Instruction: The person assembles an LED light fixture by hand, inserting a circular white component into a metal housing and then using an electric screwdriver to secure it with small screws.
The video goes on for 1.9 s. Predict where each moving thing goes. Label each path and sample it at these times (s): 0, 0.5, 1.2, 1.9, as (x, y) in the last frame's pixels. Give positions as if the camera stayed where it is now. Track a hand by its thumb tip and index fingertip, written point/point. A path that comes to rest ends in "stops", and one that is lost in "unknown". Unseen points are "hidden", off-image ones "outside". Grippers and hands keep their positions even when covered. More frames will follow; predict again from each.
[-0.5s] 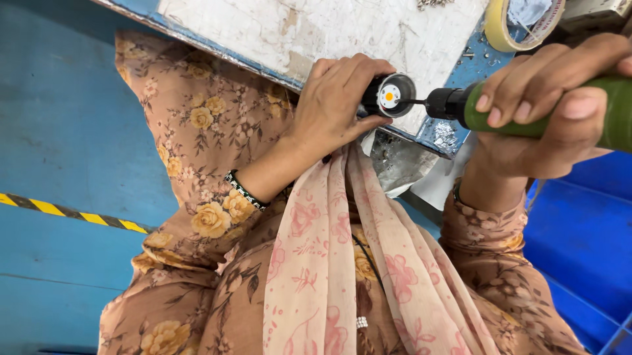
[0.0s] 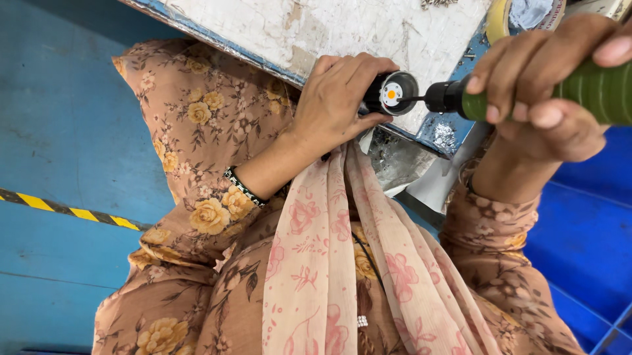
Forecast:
black cylindrical LED light housing: (392, 94) (393, 92) (393, 93) (383, 117)
green electric screwdriver: (538, 97) (535, 91) (527, 109) (578, 88)
left hand: (387, 121)/(391, 69) (389, 120)/(392, 65) (387, 118)/(391, 68) (374, 128)/(392, 85)
right hand: (550, 110)/(601, 45) (562, 74)/(603, 20) (532, 101)/(581, 71) outside

